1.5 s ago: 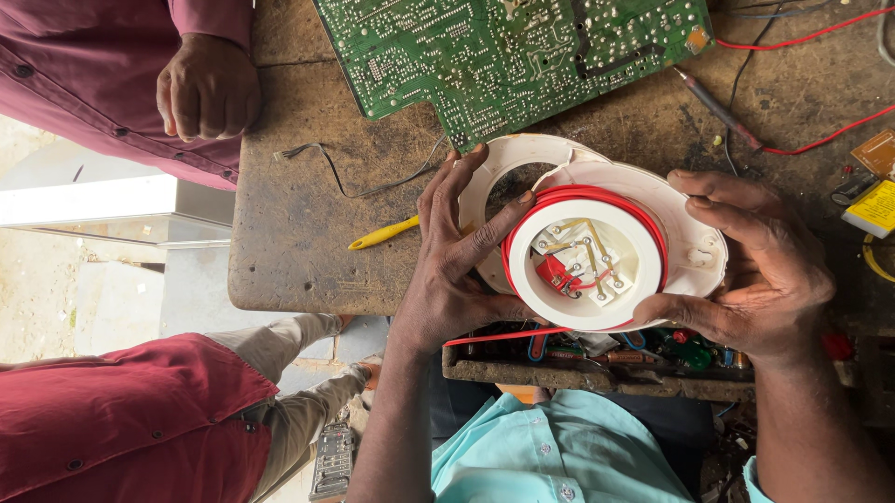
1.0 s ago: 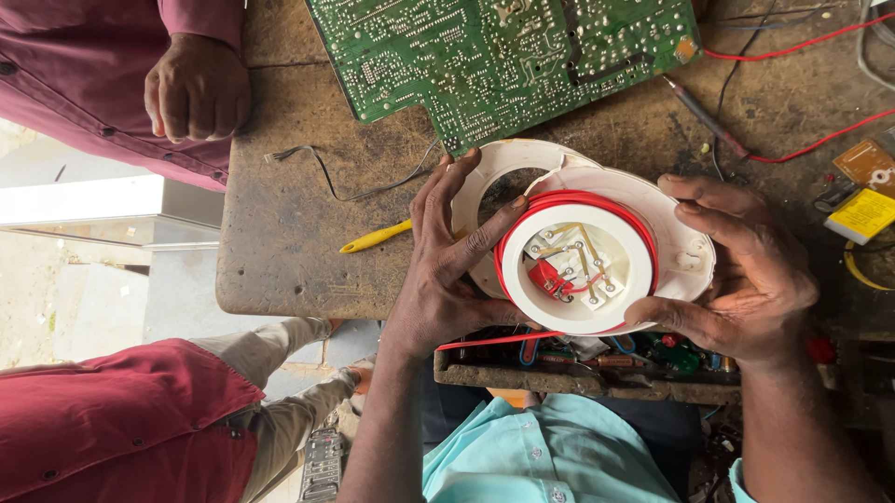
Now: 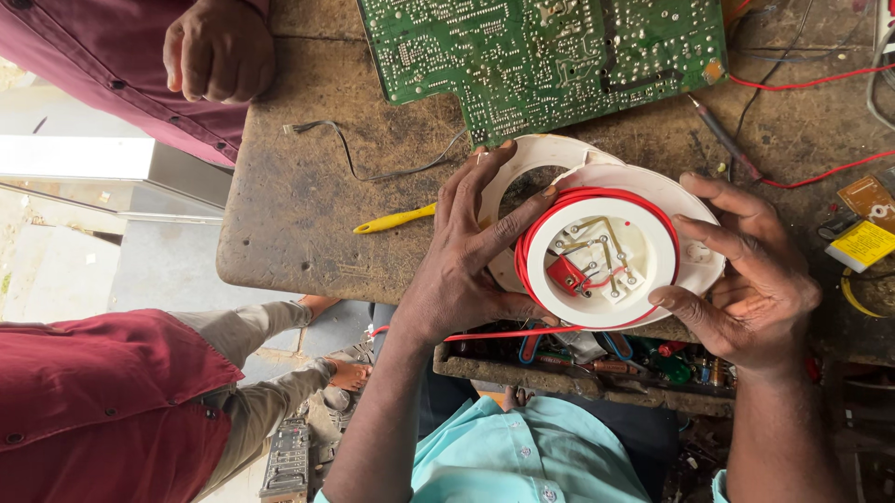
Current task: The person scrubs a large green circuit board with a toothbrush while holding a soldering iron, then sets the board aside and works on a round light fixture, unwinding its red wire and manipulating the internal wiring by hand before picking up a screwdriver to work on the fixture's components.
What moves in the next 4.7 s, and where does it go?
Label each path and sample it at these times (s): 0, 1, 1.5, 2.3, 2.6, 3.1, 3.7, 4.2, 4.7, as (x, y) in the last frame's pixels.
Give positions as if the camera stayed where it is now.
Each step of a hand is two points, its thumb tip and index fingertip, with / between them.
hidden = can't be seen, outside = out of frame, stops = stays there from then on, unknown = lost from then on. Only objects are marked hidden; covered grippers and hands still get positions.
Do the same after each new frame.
round red and white reel fixture with red wire: (598, 260) (599, 258) (599, 257) (599, 258) (600, 257) (599, 257) (599, 259) (599, 258) (591, 235)
white plastic casing shell with yellow tape: (636, 245) (636, 240) (635, 242) (635, 242) (634, 241) (637, 241) (639, 242) (638, 242) (617, 237)
left hand: (551, 322)/(554, 200) (553, 314)/(558, 191) (552, 318)/(556, 191) (556, 322)/(556, 193) (556, 323)/(553, 196) (554, 323)/(555, 196) (548, 320)/(554, 198) (552, 323)/(553, 197) (557, 311)/(536, 183)
right hand: (652, 288)/(682, 223) (651, 290)/(686, 218) (652, 290)/(685, 218) (656, 286)/(684, 218) (656, 281)/(684, 216) (651, 289)/(685, 225) (649, 300)/(688, 230) (651, 290)/(686, 227) (606, 344)/(627, 240)

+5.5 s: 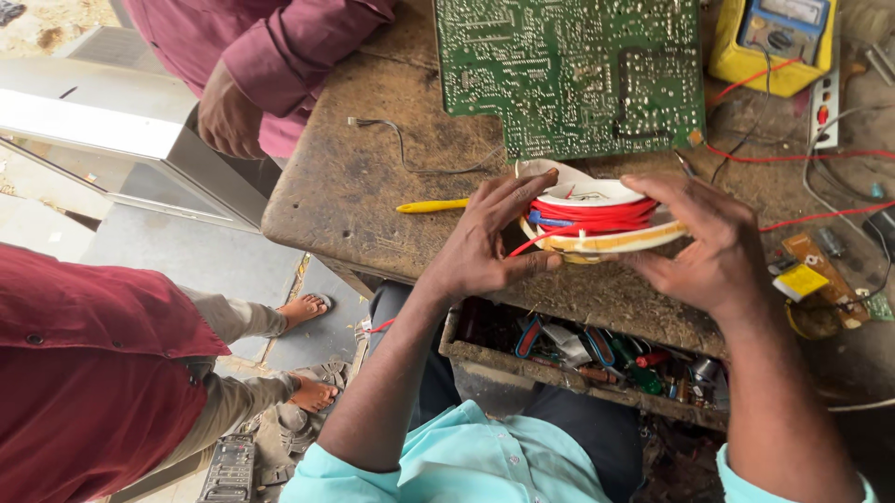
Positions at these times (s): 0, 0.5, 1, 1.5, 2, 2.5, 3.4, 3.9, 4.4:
round red and white reel fixture with red wire: (590, 207) (590, 220) (590, 233) (594, 236) (598, 224) (547, 169) (557, 194) (573, 209) (571, 207)
white plastic casing shell with yellow tape: (604, 229) (607, 186) (602, 263) (601, 261) (614, 275) (635, 188) (671, 161) stops
left hand: (558, 268)/(550, 171) (552, 238)/(541, 177) (534, 265)/(559, 202) (583, 307)/(589, 191) (579, 272)/(622, 175) (502, 165)/(548, 145) (505, 179)/(552, 178) (525, 201)/(563, 201) (524, 184)/(555, 192)
right hand: (622, 242)/(632, 178) (607, 194)/(628, 133) (633, 270)/(638, 233) (636, 286)/(626, 268) (647, 281)/(652, 280) (643, 256)/(647, 232) (525, 306)/(550, 239) (520, 313)/(555, 245) (529, 310)/(561, 249)

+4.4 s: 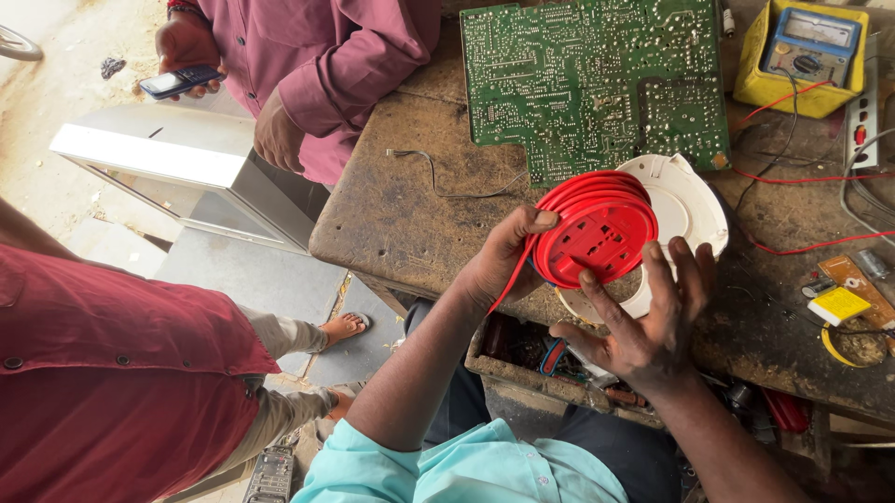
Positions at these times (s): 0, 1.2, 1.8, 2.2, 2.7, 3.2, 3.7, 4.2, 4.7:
round red and white reel fixture with red wire: (594, 231) (558, 259) (604, 296) (615, 281) (613, 283) stops
white plastic ring cover: (610, 277) (639, 243) (674, 233) (683, 229) stops
yellow toothbrush: hidden hidden (515, 259) (518, 236) stops
left hand: (547, 209)/(579, 216) (547, 315)/(566, 217) (609, 357)/(592, 238) (634, 363)/(580, 230) (577, 291)/(599, 262) (584, 296)/(596, 281) (585, 282)/(589, 274) (579, 275)/(581, 270) (577, 271)/(577, 270)
right hand: (553, 329)/(583, 270) (608, 299)/(623, 288) (692, 302)/(701, 281) (724, 302)/(722, 264) (729, 304)/(740, 284) (666, 326)/(685, 297) (628, 345)/(643, 306) stops

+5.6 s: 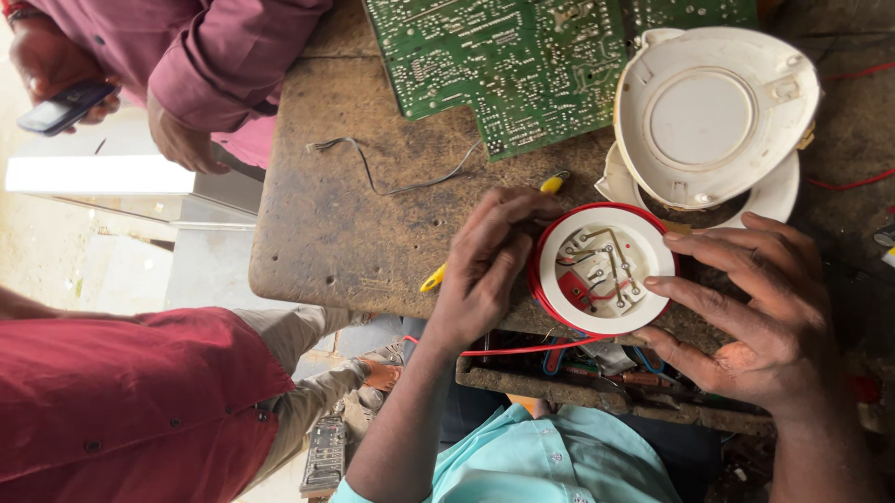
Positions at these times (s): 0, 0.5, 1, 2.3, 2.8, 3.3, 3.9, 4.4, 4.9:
left hand: (523, 241)/(550, 205) (562, 279)/(576, 260) (573, 283)/(582, 266) (521, 259)/(550, 217) (524, 260)/(550, 221) (521, 259)/(550, 220) (521, 260)/(550, 221) (524, 270)/(553, 224) (547, 296)/(560, 231)
right hand: (643, 327)/(655, 280) (653, 325)/(659, 275) (658, 328)/(660, 277) (628, 333)/(644, 244) (612, 351)/(611, 246) (634, 340)/(627, 247) (662, 336)/(635, 286) (685, 321)/(650, 276) (709, 302)/(673, 262)

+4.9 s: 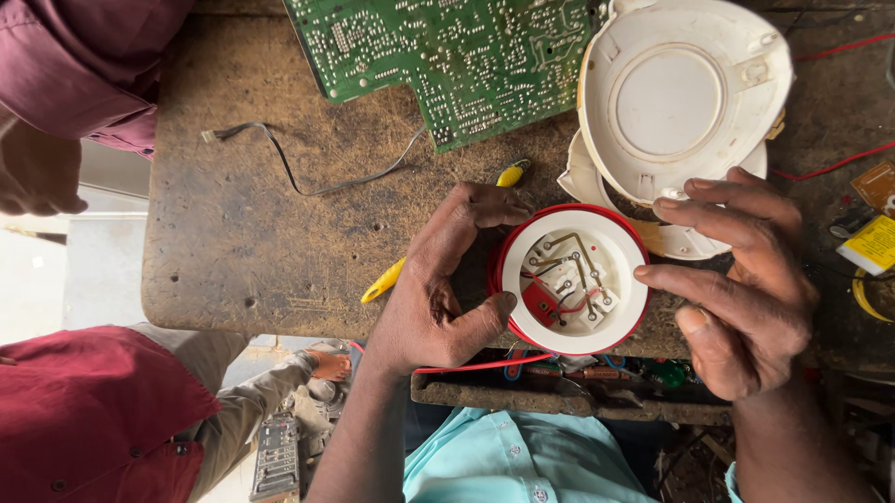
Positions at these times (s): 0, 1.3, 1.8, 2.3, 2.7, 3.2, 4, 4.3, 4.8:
left hand: (506, 308)/(518, 231) (502, 295)/(530, 235) (516, 284)/(539, 262) (530, 262)/(538, 246) (532, 261)/(544, 245) (532, 256)/(543, 240) (532, 259)/(544, 242) (532, 256)/(544, 237) (531, 261)/(537, 246)
right hand: (687, 315)/(642, 264) (628, 360)/(601, 265) (676, 240)/(713, 201) (575, 278)/(570, 259) (570, 266)/(567, 249) (614, 233)/(618, 215) (587, 229)/(592, 225) (596, 254)/(586, 235) (634, 256)/(620, 256)

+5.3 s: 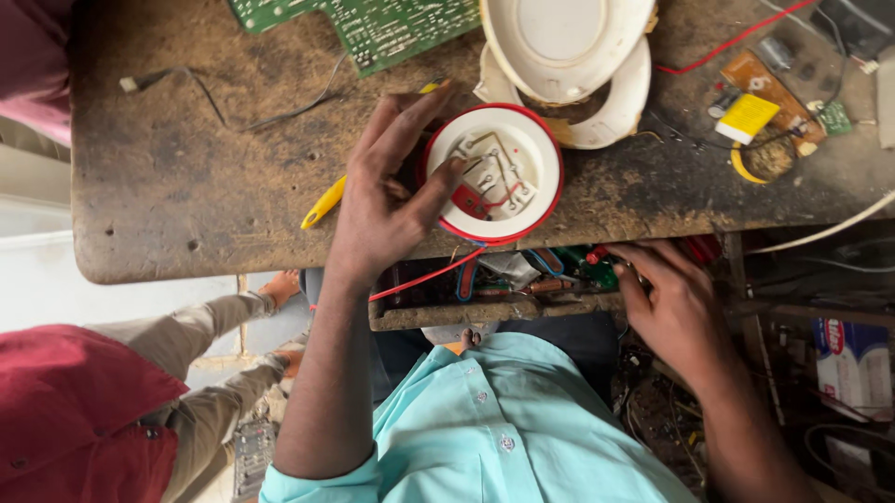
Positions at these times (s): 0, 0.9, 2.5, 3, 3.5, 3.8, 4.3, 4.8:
red-handled screwdriver: (597, 256) (670, 264) hidden hidden (617, 216) (599, 226) (560, 250) (577, 214)
left hand: (456, 169)/(444, 94) (504, 260)/(427, 94) (501, 246)/(412, 101) (496, 247)/(417, 121) (501, 246)/(421, 132) (512, 243)/(420, 118) (516, 245)/(413, 103) (502, 248)/(409, 89)
right hand: (620, 272)/(614, 247) (645, 272)/(663, 254) unknown

